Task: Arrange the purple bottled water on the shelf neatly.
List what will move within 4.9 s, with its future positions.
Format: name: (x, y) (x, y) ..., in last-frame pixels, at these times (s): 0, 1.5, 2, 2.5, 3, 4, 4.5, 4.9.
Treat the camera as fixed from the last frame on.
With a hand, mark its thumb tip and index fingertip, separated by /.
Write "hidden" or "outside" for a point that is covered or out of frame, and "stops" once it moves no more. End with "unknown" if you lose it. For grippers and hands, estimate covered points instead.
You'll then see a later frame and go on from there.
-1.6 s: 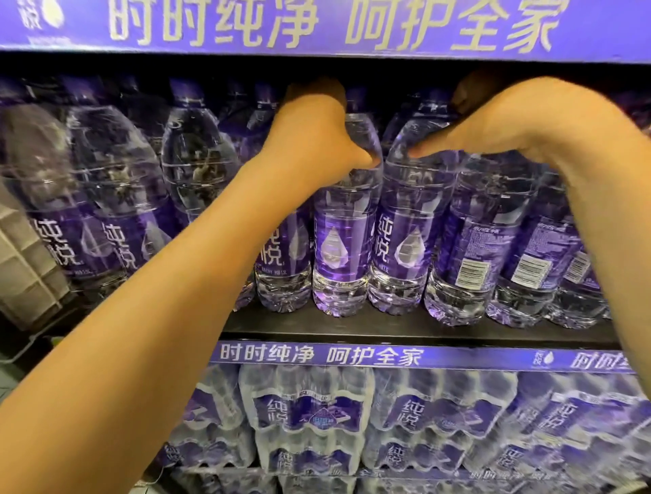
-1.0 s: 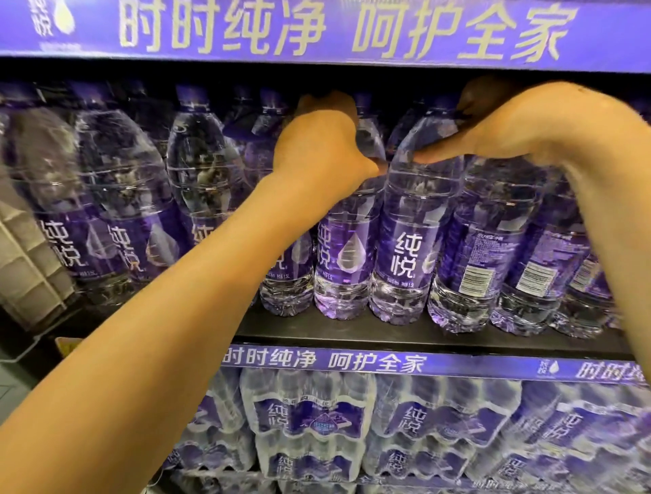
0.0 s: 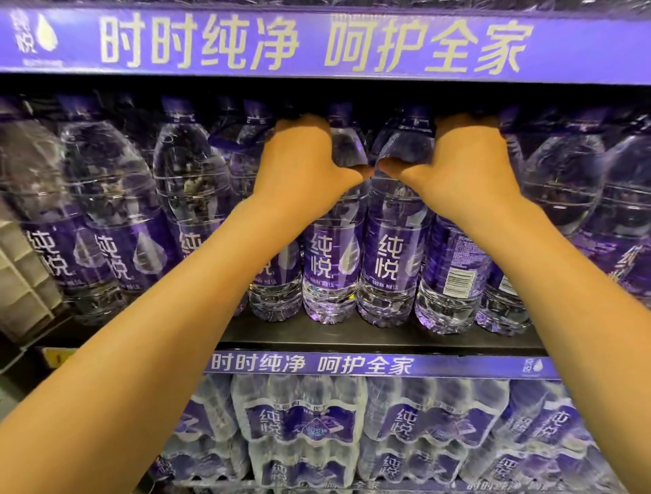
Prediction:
large purple-label water bottle: (458, 232) (464, 224) (462, 224) (467, 225) (471, 222) stops
large purple-label water bottle: (512, 239) (539, 227) (547, 226) (551, 228) (550, 227) (553, 226) (543, 223) (542, 224)
left hand: (375, 164)/(326, 146) (533, 184)/(496, 178) (544, 176)/(498, 184) (554, 167)/(501, 178) (524, 169)/(501, 173) (533, 205)/(487, 185) (514, 209)/(490, 179) (516, 210)/(483, 192)
right hand: (379, 155)/(429, 134) (539, 176)/(585, 165) (550, 171)/(619, 185) (550, 175)/(609, 180) (542, 186)/(624, 178) (558, 206)/(647, 182) (540, 210)/(628, 184) (553, 211)/(606, 183)

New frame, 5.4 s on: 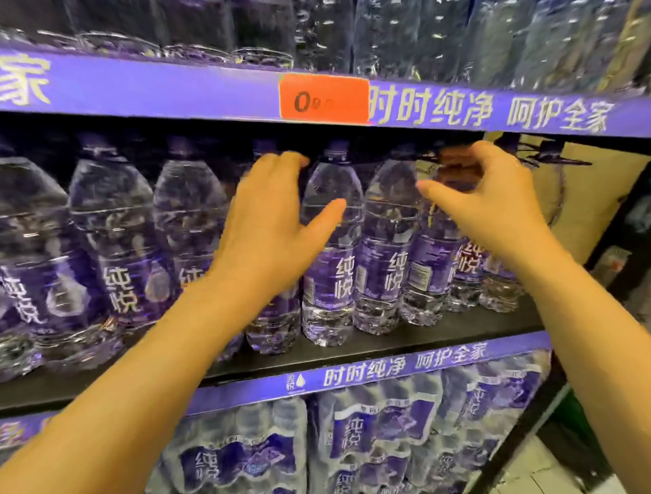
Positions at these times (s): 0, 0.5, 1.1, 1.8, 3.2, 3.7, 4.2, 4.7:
large purple-label water bottle: (435, 239) (435, 239) (435, 239) (435, 239) (457, 232) (462, 232) (469, 230) (469, 231)
large purple-label water bottle: (478, 230) (478, 230) (478, 230) (478, 230) (515, 228) (516, 231) (470, 207) (470, 207)
left hand: (342, 200)/(306, 166) (369, 201)/(338, 199) (365, 194)/(328, 172) (399, 212)/(366, 171) (477, 203)/(456, 191) (483, 199)/(464, 189) (494, 197)/(469, 193) (492, 195)/(465, 196)
right hand: (418, 180)/(442, 166) (379, 195)/(422, 201) (371, 196)/(425, 196) (513, 186)/(520, 170) (506, 200)/(565, 192) (512, 202)/(524, 199) (531, 205)/(548, 200) (554, 208)/(567, 194)

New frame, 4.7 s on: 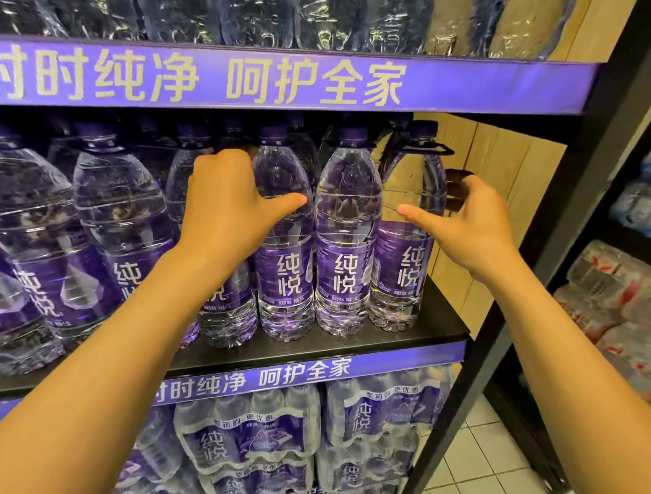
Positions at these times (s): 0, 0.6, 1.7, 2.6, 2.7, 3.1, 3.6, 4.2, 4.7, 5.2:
large purple-label water bottle: (283, 234) (281, 203) stops
large purple-label water bottle with handle: (407, 229) (410, 212) stops
left hand: (303, 190)/(242, 193) (269, 180)/(245, 148) outside outside outside outside outside outside outside outside
right hand: (398, 206)/(431, 186) (408, 214)/(431, 176) outside outside outside outside outside outside outside outside

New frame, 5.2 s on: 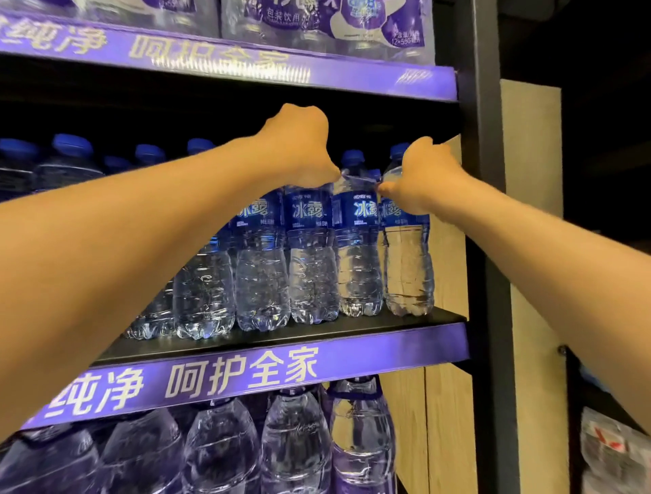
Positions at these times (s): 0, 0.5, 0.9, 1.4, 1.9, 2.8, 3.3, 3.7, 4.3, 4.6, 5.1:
left hand: (328, 174)/(308, 159) (342, 179)/(311, 162) (340, 186)/(302, 157) (338, 189)/(306, 164) (330, 175)/(294, 158) (321, 181)/(300, 161) (290, 145)/(282, 120) (205, 182)/(175, 150) (209, 213)/(181, 179) (237, 222)/(203, 153) (260, 306)/(258, 281)
right hand: (375, 180)/(410, 163) (376, 178)/(420, 178) (391, 182)/(403, 185) (383, 187)/(399, 189) (357, 164)/(372, 155) (336, 180)/(355, 162) (331, 158)/(359, 147) (213, 164)/(272, 163) (236, 190)/(272, 161) (263, 170)/(286, 137) (273, 187)/(293, 148)

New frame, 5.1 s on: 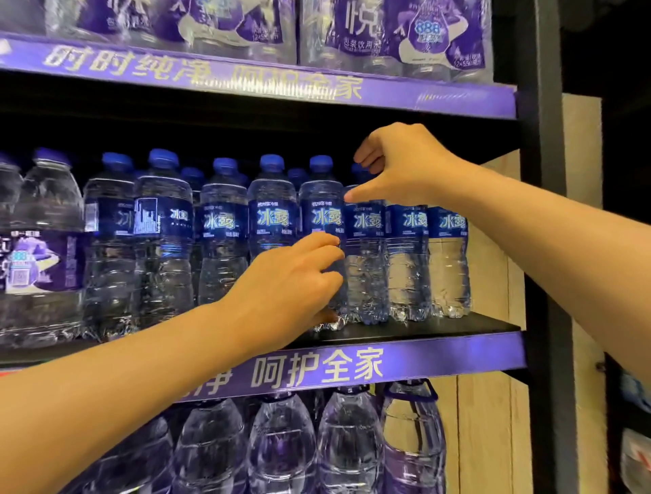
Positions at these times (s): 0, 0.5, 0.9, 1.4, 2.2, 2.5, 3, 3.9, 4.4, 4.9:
left hand: (326, 308)/(323, 284) (325, 305)/(324, 269) (159, 180)/(133, 154) (194, 193)/(149, 167) (180, 188)/(163, 161) (187, 185)/(142, 168) (187, 184)/(155, 163) (174, 196)/(165, 156) (174, 192)/(163, 159) (140, 174)/(93, 162)
right hand: (341, 198)/(356, 162) (317, 192)/(331, 161) (226, 175)/(249, 146) (190, 182)/(231, 169) (192, 199)/(226, 171) (187, 194)/(223, 165) (188, 195)/(221, 173) (184, 195)/(226, 171) (184, 193)/(224, 168) (169, 169)/(219, 146)

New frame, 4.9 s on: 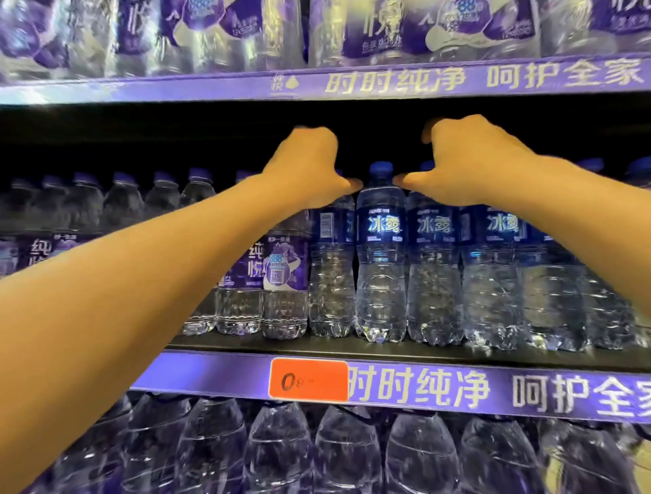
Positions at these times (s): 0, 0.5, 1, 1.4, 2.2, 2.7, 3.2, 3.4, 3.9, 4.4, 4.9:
left hand: (360, 184)/(328, 175) (345, 191)/(329, 170) (352, 192)/(337, 166) (341, 177)/(338, 172) (336, 176)/(343, 167) (361, 195)/(329, 173) (354, 199)/(336, 183) (354, 191)/(330, 175) (276, 140)/(266, 140) (244, 181)/(223, 177) (261, 196)/(243, 179)
right hand: (393, 178)/(432, 153) (384, 164)/(410, 127) (365, 222)/(369, 167) (363, 219)/(363, 164) (362, 219)/(371, 166) (358, 217)/(362, 168) (326, 228)/(358, 193) (325, 229)/(354, 192) (308, 184)/(340, 157) (244, 201)/(283, 183) (257, 212)/(286, 188)

